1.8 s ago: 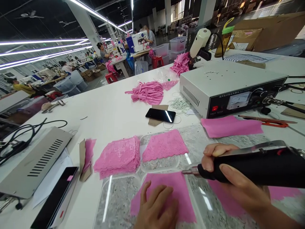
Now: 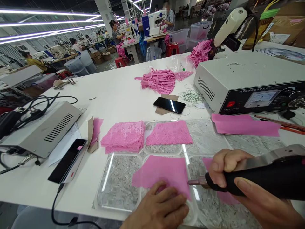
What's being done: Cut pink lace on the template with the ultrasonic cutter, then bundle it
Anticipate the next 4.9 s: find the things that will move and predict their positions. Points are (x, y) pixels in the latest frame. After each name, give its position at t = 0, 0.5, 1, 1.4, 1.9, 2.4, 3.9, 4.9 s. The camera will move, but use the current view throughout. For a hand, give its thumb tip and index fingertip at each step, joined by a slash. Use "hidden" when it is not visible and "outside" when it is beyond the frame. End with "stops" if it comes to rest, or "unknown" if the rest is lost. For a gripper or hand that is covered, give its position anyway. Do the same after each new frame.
black handheld ultrasonic cutter: (260, 177) (284, 167) outside outside outside outside outside outside
pink lined lace panel: (224, 194) (224, 194) (224, 194) (235, 179) (235, 179) (236, 179) (231, 177) (246, 175)
left hand: (183, 212)/(187, 209) (185, 212)/(187, 209) (223, 216)/(218, 200) (234, 220)/(227, 196) (231, 221)/(229, 199) (233, 225)/(232, 204) (236, 223)/(232, 212) (225, 178)/(226, 166)

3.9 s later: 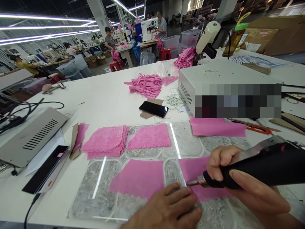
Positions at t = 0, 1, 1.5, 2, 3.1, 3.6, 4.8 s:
black handheld ultrasonic cutter: (257, 168) outside outside outside outside (304, 163) outside
pink lined lace panel: (203, 178) (231, 174) (240, 174) (242, 174) (240, 173) (224, 174) (226, 173)
left hand: (199, 223)/(198, 212) (194, 180)/(196, 168) (214, 182)/(214, 170) (220, 177)/(224, 167) (220, 182)/(219, 172) (186, 178)/(190, 166) (189, 179)/(191, 168)
right hand: (229, 168)/(226, 167) (294, 145)/(288, 140) (304, 155)/outside outside (293, 152)/(301, 151) (276, 153)/(277, 150) (291, 150)/(288, 144)

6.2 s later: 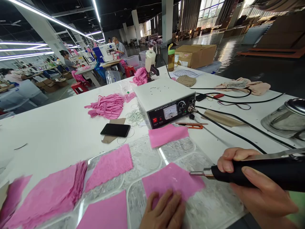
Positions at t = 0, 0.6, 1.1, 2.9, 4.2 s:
black handheld ultrasonic cutter: (262, 170) (252, 168) (240, 166) (201, 225) hidden
pink lined lace panel: (106, 214) (106, 214) (106, 214) (106, 214) outside
pink lined lace panel: (172, 181) (172, 181) (173, 181) (109, 224) (93, 226)
left hand: outside/(184, 204) outside/(182, 204) (178, 220)/(182, 205) (85, 213)/(88, 218) outside
right hand: (243, 164)/(241, 161) (232, 163)/(232, 162) (220, 160)/(219, 156) unknown

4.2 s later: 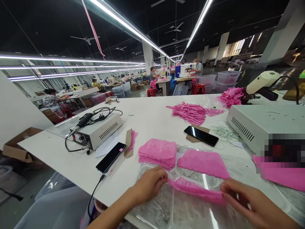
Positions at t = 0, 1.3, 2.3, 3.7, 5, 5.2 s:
sheer pink lace piece: hidden (200, 160) (201, 177) (201, 208) (201, 201) (201, 201)
sheer pink lace piece: hidden hidden hidden (212, 159) (221, 159) (221, 158)
left hand: (165, 178)/(168, 182) (187, 163)/(185, 158) (182, 176)/(185, 174) (169, 188)/(169, 193) (183, 161)/(184, 163) (192, 162)/(191, 157)
right hand: (219, 191)/(226, 205) (207, 164)/(214, 171) (216, 197)/(222, 210) (191, 169)/(191, 173) (183, 163)/(185, 163) (186, 157)/(188, 159)

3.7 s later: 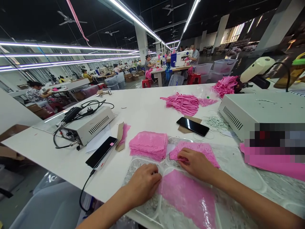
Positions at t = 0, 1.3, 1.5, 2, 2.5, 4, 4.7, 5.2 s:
sheer pink lace piece: (187, 195) (191, 188) stops
sheer pink lace piece: (198, 151) (208, 150) (207, 150) (243, 143) outside outside stops
plain pink fabric piece: hidden hidden hidden hidden hidden (272, 157) (272, 155) (275, 192)
left hand: (158, 180)/(158, 184) (173, 153)/(174, 154) (181, 153)/(181, 148) (206, 140)/(204, 139) (243, 210)/(247, 210) (253, 154)/(249, 147) (262, 149)/(257, 143) (242, 179)/(244, 187)
right hand: (181, 160)/(180, 164) (173, 154)/(175, 154) (175, 149)/(178, 151) (234, 135)/(234, 140) outside (276, 164)/(279, 166) (267, 156)/(271, 155) outside/(304, 213)

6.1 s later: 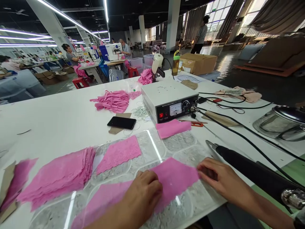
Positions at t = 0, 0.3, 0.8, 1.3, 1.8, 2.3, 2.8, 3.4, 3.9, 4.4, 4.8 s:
plain pink fabric piece: (174, 178) (174, 177) (174, 177) (174, 186) (174, 188) (173, 190) (173, 190) (171, 192) (171, 192) stops
left hand: (159, 189)/(162, 195) (160, 189)/(163, 197) (161, 189)/(161, 197) (180, 168)/(188, 167) (189, 168)/(191, 173) (189, 165)/(194, 172) (187, 165)/(193, 171) (193, 169)/(199, 170) (190, 167)/(195, 172) (190, 165)/(195, 171) (187, 164)/(193, 170)

